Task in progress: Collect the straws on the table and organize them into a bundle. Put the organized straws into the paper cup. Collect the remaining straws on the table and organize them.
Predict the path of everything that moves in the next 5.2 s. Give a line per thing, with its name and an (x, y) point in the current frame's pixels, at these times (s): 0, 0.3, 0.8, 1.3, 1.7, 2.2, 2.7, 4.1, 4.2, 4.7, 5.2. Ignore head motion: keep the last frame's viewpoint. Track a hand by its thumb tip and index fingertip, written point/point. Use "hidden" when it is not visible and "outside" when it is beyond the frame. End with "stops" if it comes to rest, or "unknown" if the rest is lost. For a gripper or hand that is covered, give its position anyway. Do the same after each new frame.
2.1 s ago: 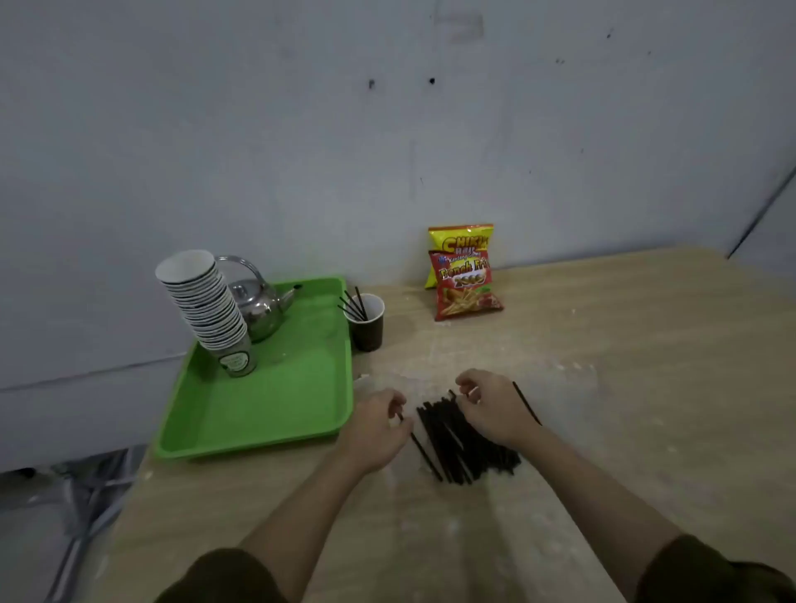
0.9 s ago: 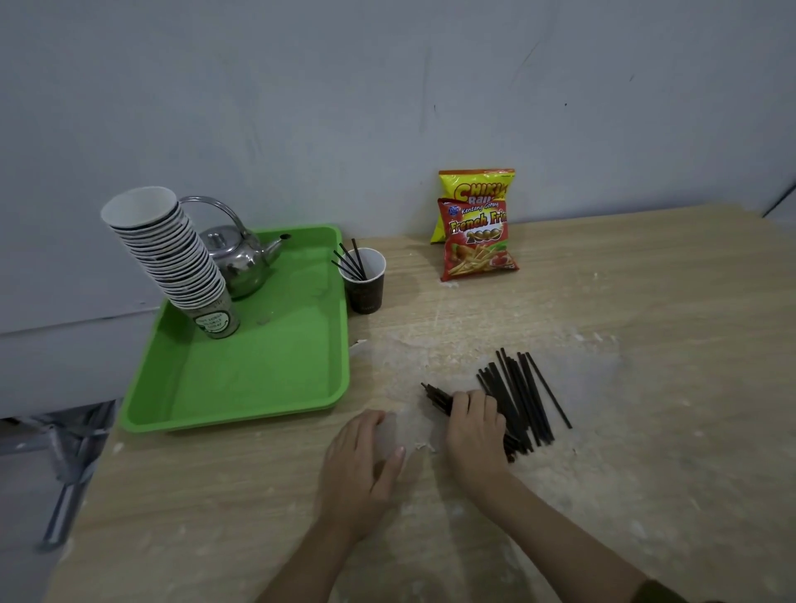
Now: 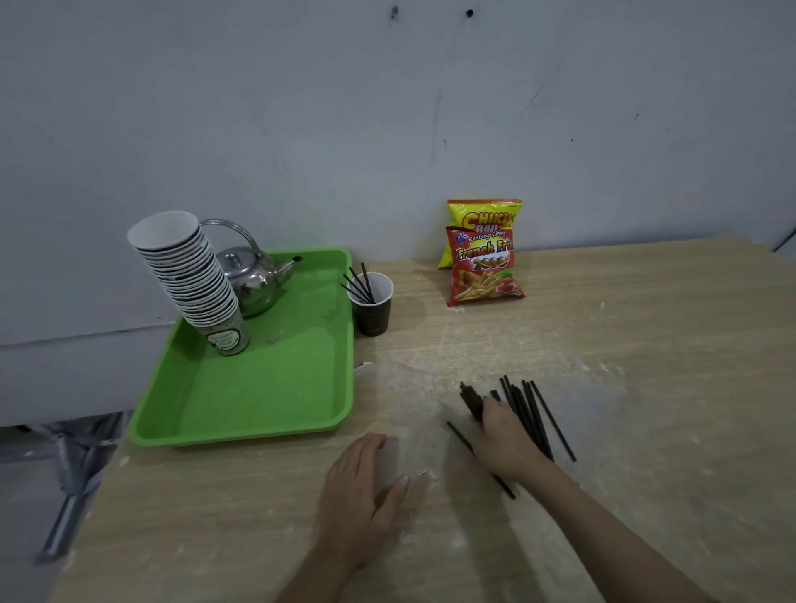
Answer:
bundle of black straws: (480, 410) (489, 395) (460, 352) (443, 360) (424, 377) (412, 360) (388, 311) (370, 276) (370, 283) stops
bundle of black straws: (527, 418) (527, 418) (527, 418) (527, 418) (527, 418) (527, 418) (527, 418) (527, 418) (527, 418) (510, 415) (486, 446)
left hand: (406, 474)/(388, 437) (407, 472)/(386, 434) (410, 475)/(386, 433) (404, 440)/(399, 427) (439, 365)/(445, 354) (413, 324)/(424, 326) (389, 279)/(402, 275) (404, 288)/(411, 275) (412, 315)/(419, 303) (428, 465)/(428, 429) (427, 475)/(421, 445)
right hand: (472, 424)/(470, 419) (471, 372)/(464, 370) (433, 343)/(437, 351) (420, 368)/(436, 386) (410, 405)/(410, 397) (436, 370)/(393, 365) (434, 340)/(431, 333) (423, 348)/(430, 328) (429, 352)/(432, 330) (485, 419)/(527, 385) (479, 444)/(478, 409)

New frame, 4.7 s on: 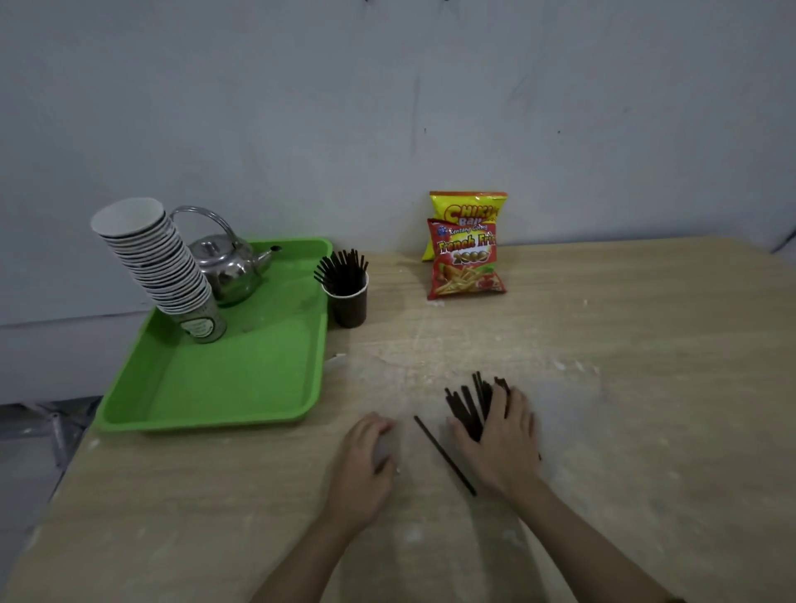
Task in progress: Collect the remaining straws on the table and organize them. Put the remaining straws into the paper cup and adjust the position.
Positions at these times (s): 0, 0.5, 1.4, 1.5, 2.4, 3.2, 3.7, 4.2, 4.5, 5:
bundle of black straws: (483, 410) (456, 442) (468, 439) (450, 401) (448, 392) (422, 383) (401, 359) (321, 251) (326, 247) (344, 258)
left hand: (391, 457)/(393, 422) (389, 467)/(386, 437) (388, 465)/(387, 437) (388, 468)/(387, 441) (453, 399)/(445, 370) (432, 367)/(435, 356) (404, 342)/(414, 342) (319, 241)/(326, 236) (320, 237)/(329, 234) (342, 264)/(352, 236)
right hand: (452, 414)/(497, 381) (445, 438)/(447, 403) (453, 436)/(447, 429) (450, 405)/(441, 405) (442, 398)/(422, 410) (415, 402)/(418, 402) (375, 401)/(415, 400) (390, 354)/(393, 334) (385, 344)/(394, 336) (384, 345)/(394, 334)

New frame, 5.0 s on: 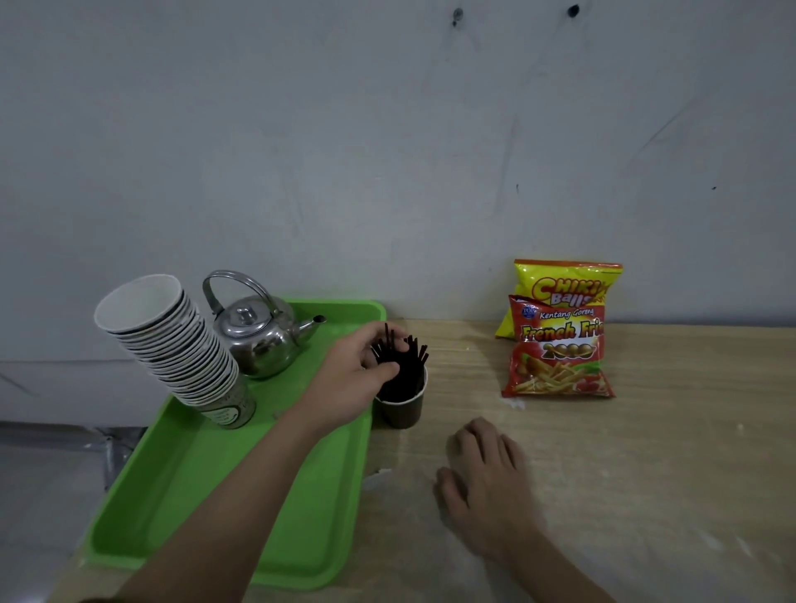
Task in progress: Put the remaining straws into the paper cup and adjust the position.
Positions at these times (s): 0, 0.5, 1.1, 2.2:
dark paper cup: (400, 400) (400, 400) (404, 387) (411, 327)
left hand: (395, 365)/(412, 333) (367, 365)/(367, 329) (377, 399)/(365, 352) (407, 317)/(388, 261)
right hand: (443, 468)/(456, 446) (436, 451)/(451, 419) (387, 406)/(407, 354) (396, 344)/(416, 303)

